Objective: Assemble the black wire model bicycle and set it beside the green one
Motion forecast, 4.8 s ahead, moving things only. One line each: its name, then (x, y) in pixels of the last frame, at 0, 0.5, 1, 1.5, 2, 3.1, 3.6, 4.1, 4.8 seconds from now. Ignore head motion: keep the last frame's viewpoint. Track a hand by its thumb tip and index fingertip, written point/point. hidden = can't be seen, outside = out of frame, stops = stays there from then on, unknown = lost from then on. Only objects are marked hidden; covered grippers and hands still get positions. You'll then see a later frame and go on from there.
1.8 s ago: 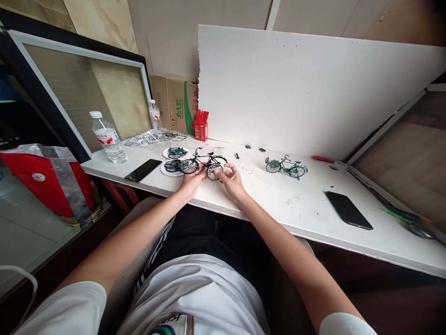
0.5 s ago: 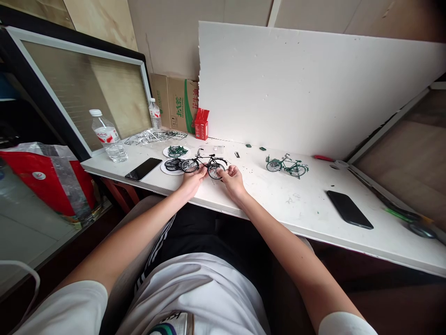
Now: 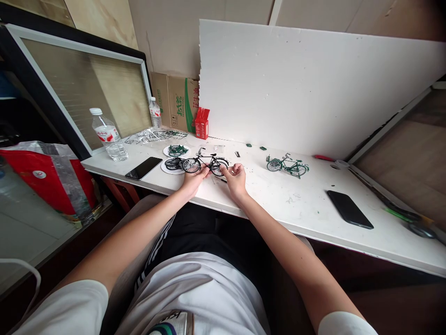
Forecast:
right hand: (221, 165)/(235, 169) (222, 164)/(220, 168) (216, 169)/(217, 166) (216, 168)/(216, 164) (217, 168)/(214, 167) (218, 167)/(221, 168) (215, 168)/(217, 170) (216, 167)/(218, 174) (215, 169)/(216, 171)

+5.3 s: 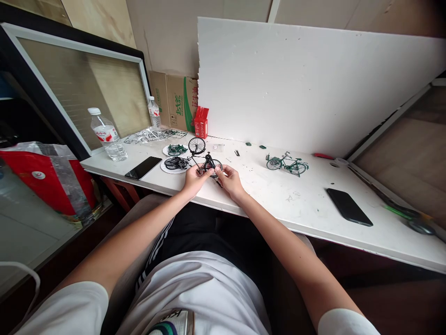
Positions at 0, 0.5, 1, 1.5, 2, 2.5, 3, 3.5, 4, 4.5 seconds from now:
right hand: (215, 167)/(216, 172) (228, 157)/(226, 165) (243, 188)/(244, 185) (243, 192)/(243, 189) (243, 189)/(243, 183) (243, 187)/(241, 186) (243, 186)/(241, 185) (241, 181)/(240, 180) (237, 189)/(240, 188) (243, 188)/(241, 189)

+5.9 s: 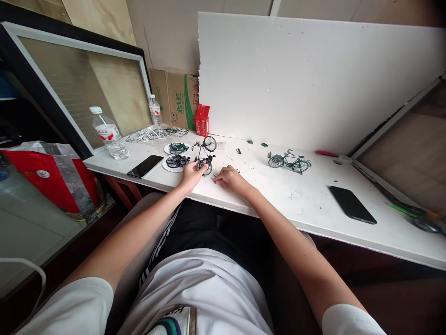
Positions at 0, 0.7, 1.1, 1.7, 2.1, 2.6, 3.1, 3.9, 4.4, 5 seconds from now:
black wire model bicycle: (205, 155) (210, 155) (210, 156) (219, 163) stops
left hand: (209, 164)/(206, 164) (210, 167)/(207, 166) (209, 167)/(206, 164) (214, 170)/(212, 163) (215, 169)/(213, 163) (214, 168)/(214, 164) (214, 168)/(214, 163) (214, 167)/(215, 164) (214, 167)/(215, 165) (212, 167)/(214, 171)
right hand: (217, 181)/(214, 183) (218, 172)/(219, 174) (214, 172)/(216, 177) (215, 169)/(217, 177) (214, 171)/(215, 178) (216, 170)/(216, 177) (216, 169)/(217, 177) (215, 170)/(216, 177) stops

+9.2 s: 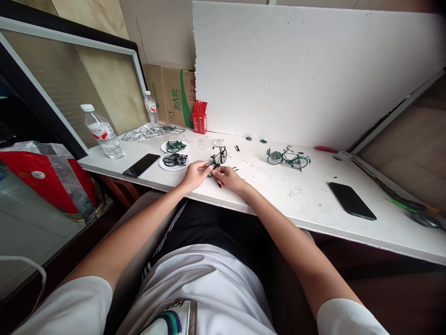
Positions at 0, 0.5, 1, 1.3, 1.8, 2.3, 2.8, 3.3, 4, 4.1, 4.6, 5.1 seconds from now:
left hand: (214, 167)/(213, 163) (211, 165)/(212, 160) (211, 164)/(213, 162) (210, 163)/(210, 171) (209, 162)/(206, 174) (209, 162)/(208, 171) (208, 162)/(207, 171) (208, 162)/(208, 172) (210, 163)/(209, 170) (212, 164)/(211, 169) (210, 163)/(208, 173) (211, 164)/(212, 170)

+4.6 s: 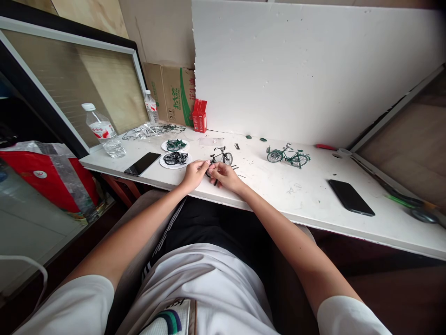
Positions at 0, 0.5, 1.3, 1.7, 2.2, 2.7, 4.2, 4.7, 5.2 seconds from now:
left hand: (211, 161)/(209, 171) (212, 162)/(213, 167) (210, 161)/(212, 168) (210, 161)/(212, 169) (211, 162)/(212, 170) (211, 162)/(212, 169) (216, 166)/(213, 165) stops

